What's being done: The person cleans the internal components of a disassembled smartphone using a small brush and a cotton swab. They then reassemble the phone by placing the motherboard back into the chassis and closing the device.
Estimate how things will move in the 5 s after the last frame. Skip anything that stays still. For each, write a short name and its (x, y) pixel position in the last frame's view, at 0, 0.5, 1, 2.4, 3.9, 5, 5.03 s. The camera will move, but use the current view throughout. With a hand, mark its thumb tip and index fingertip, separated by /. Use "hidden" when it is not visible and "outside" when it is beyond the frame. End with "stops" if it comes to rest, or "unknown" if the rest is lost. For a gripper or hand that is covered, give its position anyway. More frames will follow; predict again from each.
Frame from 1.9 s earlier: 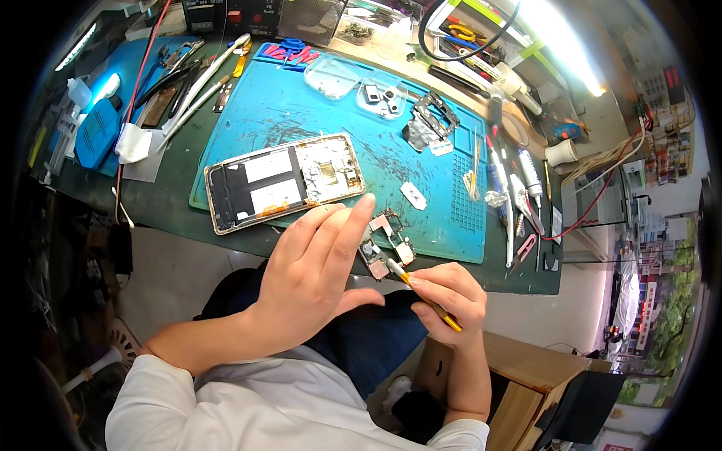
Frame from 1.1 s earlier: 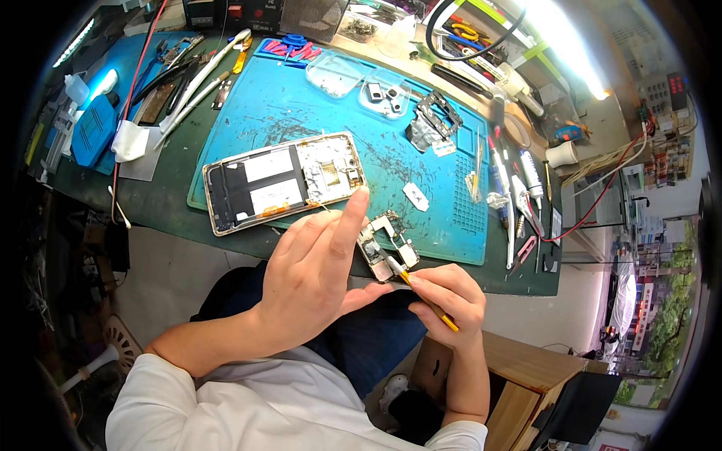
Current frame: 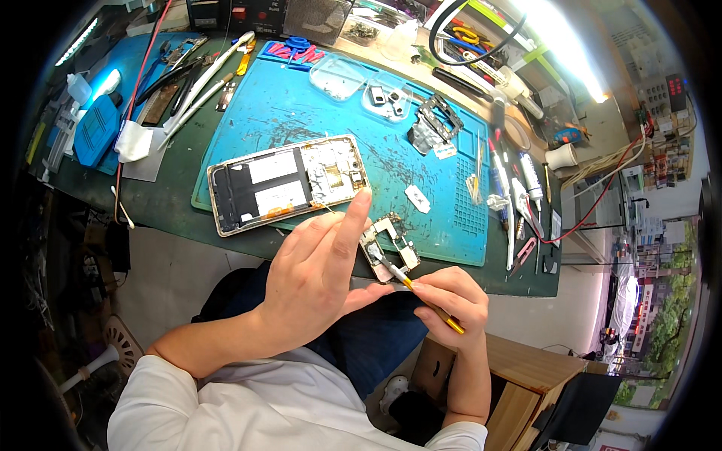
yellow-handled craft knife: (425, 298) (425, 296) (429, 298) (469, 283) (468, 242) (487, 233) (488, 232)
left hand: (379, 289)/(364, 189) (380, 288)/(365, 189) (384, 288)/(365, 189) (376, 296)/(367, 200) (411, 281)/(413, 162) (346, 279)/(370, 259) (341, 281)/(360, 264)
right hand: (411, 310)/(414, 287) (408, 310)/(412, 283) (412, 309)/(417, 285) (470, 294)/(463, 264) (468, 231)/(455, 221) (503, 229)/(477, 214) (504, 229)/(478, 213)

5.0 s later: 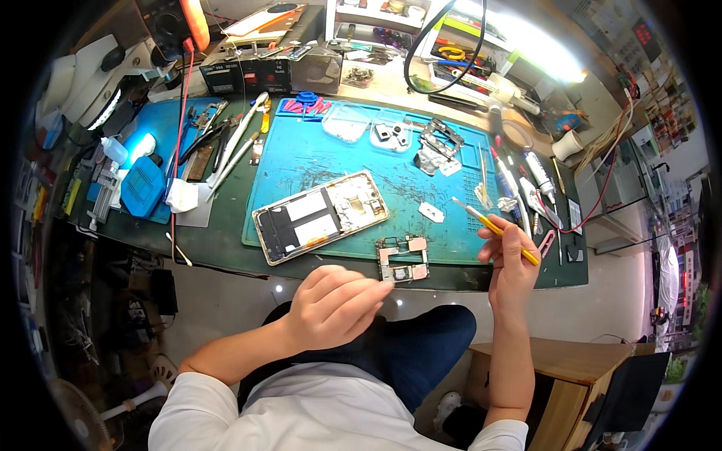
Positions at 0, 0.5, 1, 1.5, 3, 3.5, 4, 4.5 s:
yellow-handled craft knife: (500, 232) (502, 238) (421, 202) (399, 204) (405, 223) (388, 233) (407, 233) (483, 236)
left hand: (374, 293)/(386, 274) (386, 294)/(377, 256) (362, 299)/(363, 293) (368, 303)/(369, 297) (372, 299)/(370, 289) (370, 298)/(375, 285) (368, 293)/(372, 283) (375, 294)/(375, 255)
right hand: (513, 226)/(489, 217) (516, 231)/(490, 224) (416, 195)/(406, 195) (387, 208)/(383, 198) (391, 227)/(385, 207) (380, 243)/(364, 221) (396, 233)/(385, 213) (486, 232)/(475, 223)

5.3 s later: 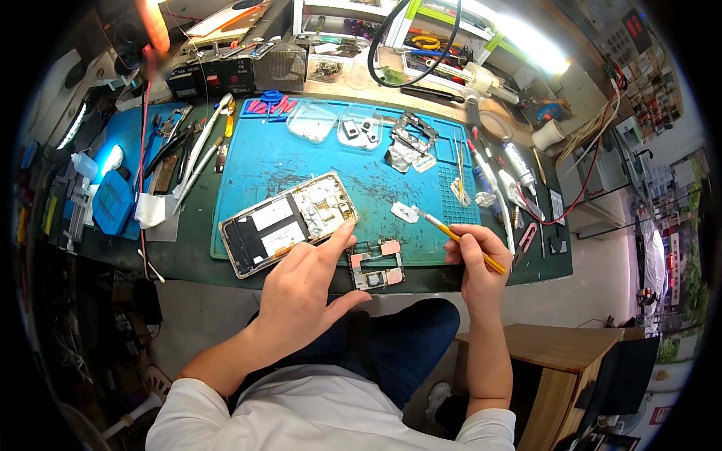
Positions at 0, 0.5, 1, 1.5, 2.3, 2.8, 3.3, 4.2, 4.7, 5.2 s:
yellow-handled craft knife: (463, 242) (462, 241) (464, 247) (465, 250) (455, 248) (455, 246) (453, 245) (462, 242) (446, 248) (403, 251)
left hand: (359, 299)/(349, 223) (359, 299)/(351, 238) (333, 279)/(341, 266) (328, 270)/(336, 241) (330, 270)/(341, 243) (359, 241)/(379, 183) (370, 236)/(398, 181) (365, 214)/(389, 165) (193, 244)/(188, 220) (203, 246)/(190, 217)
right hand: (467, 234)/(452, 227) (466, 233)/(453, 227) (467, 239)/(453, 234) (465, 241)/(453, 237) (453, 241)/(444, 236) (452, 240)/(443, 233) (448, 240)/(441, 233) (463, 237)/(457, 226) (447, 251)/(439, 236) (406, 254)/(394, 243)

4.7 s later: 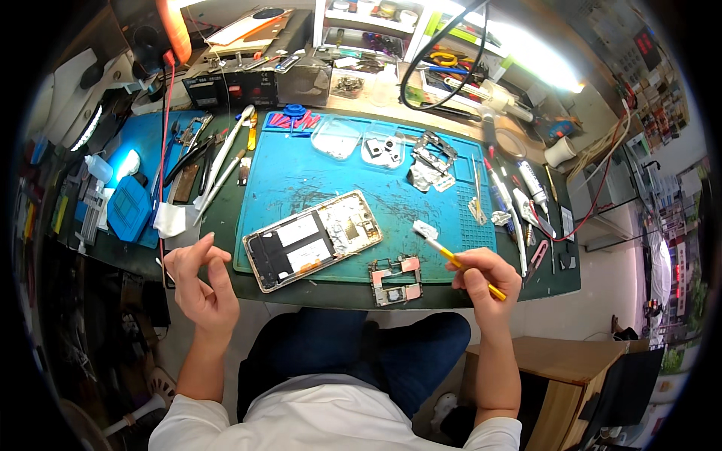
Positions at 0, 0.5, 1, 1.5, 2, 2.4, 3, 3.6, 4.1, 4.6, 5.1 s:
yellow-handled craft knife: (464, 266) (423, 269) (449, 309) (434, 315) (431, 312) (433, 311) (435, 311) (449, 332) (440, 338) (424, 339) (422, 343)
left hand: (215, 257)/(211, 233) (227, 259)/(214, 231) (326, 331)/(317, 302) (380, 316)/(359, 242) (379, 315)/(358, 243) (378, 315)/(358, 242) (381, 316)/(358, 243) (391, 314)/(377, 237) (385, 303)/(405, 222) (389, 310)/(396, 223) (392, 310)/(394, 222)
right hand: (464, 269)/(457, 255) (425, 272)/(415, 261) (447, 313)/(439, 300) (431, 320)/(422, 309) (428, 317)/(417, 308) (429, 317)/(418, 306) (431, 316)/(421, 305) (441, 333)/(440, 323) (433, 340)/(436, 328) (419, 341)/(421, 330) (419, 341)/(418, 333)

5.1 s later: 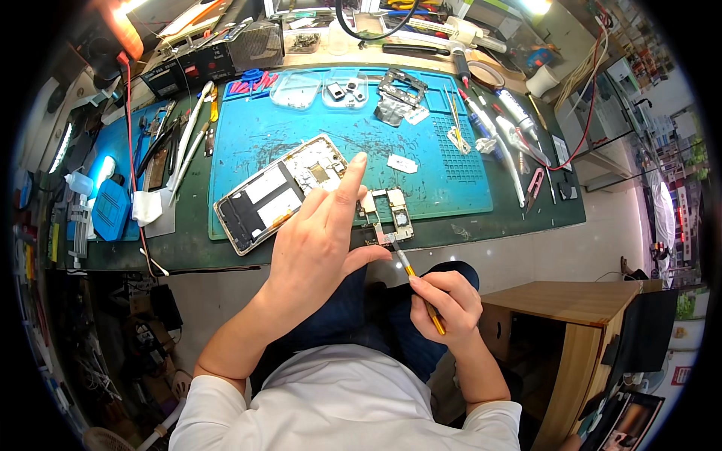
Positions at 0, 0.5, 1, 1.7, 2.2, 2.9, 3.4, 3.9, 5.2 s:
yellow-handled craft knife: (421, 290) (435, 293) (436, 281) (441, 291) (428, 293) (417, 293) (419, 295) (474, 272) (437, 157)
left hand: (381, 258)/(362, 156) (381, 258)/(360, 156) (382, 256)/(360, 155) (382, 255)/(359, 154) (385, 263)/(357, 164) (378, 259)/(357, 171) (376, 258)/(355, 170) (368, 256)/(350, 171) (284, 268)/(271, 251)
right hand: (418, 290)/(413, 279) (433, 292)/(428, 281) (430, 285)/(427, 266) (431, 289)/(429, 275) (423, 289)/(423, 282) (411, 291)/(410, 282) (413, 293)/(409, 285) (465, 280)/(468, 261) (418, 180)/(426, 162)

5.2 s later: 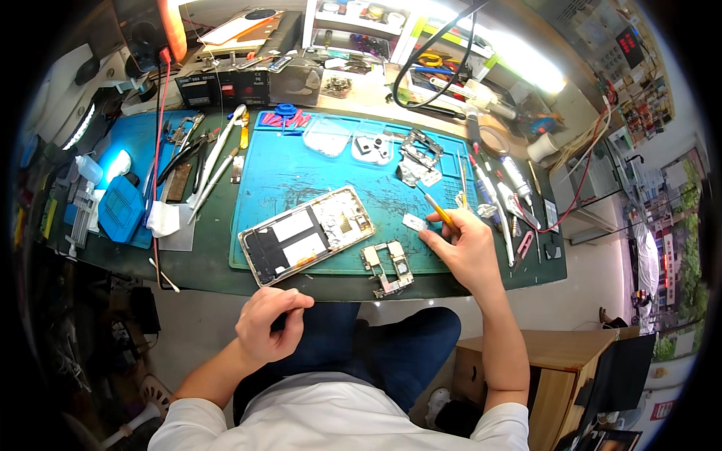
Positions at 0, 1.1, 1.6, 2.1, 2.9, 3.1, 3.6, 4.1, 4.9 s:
yellow-handled craft knife: (443, 216) (465, 245) (461, 249) (463, 249) (456, 279) (456, 282) (455, 285) (457, 287) (446, 295)
left hand: (296, 302)/(294, 288) (340, 298)/(341, 286) (345, 294)/(338, 260) (347, 292)/(336, 256) (371, 301)/(356, 240) (370, 307)/(360, 240) (369, 300)/(362, 237) (367, 305)/(367, 247) (365, 301)/(363, 245)
right hand: (424, 236)/(432, 220) (461, 240)/(451, 224) (449, 241)/(438, 233) (452, 242)/(441, 235) (452, 280)/(441, 265) (452, 281)/(441, 268) (449, 284)/(442, 273) (451, 286)/(444, 275) (439, 298)/(433, 284)

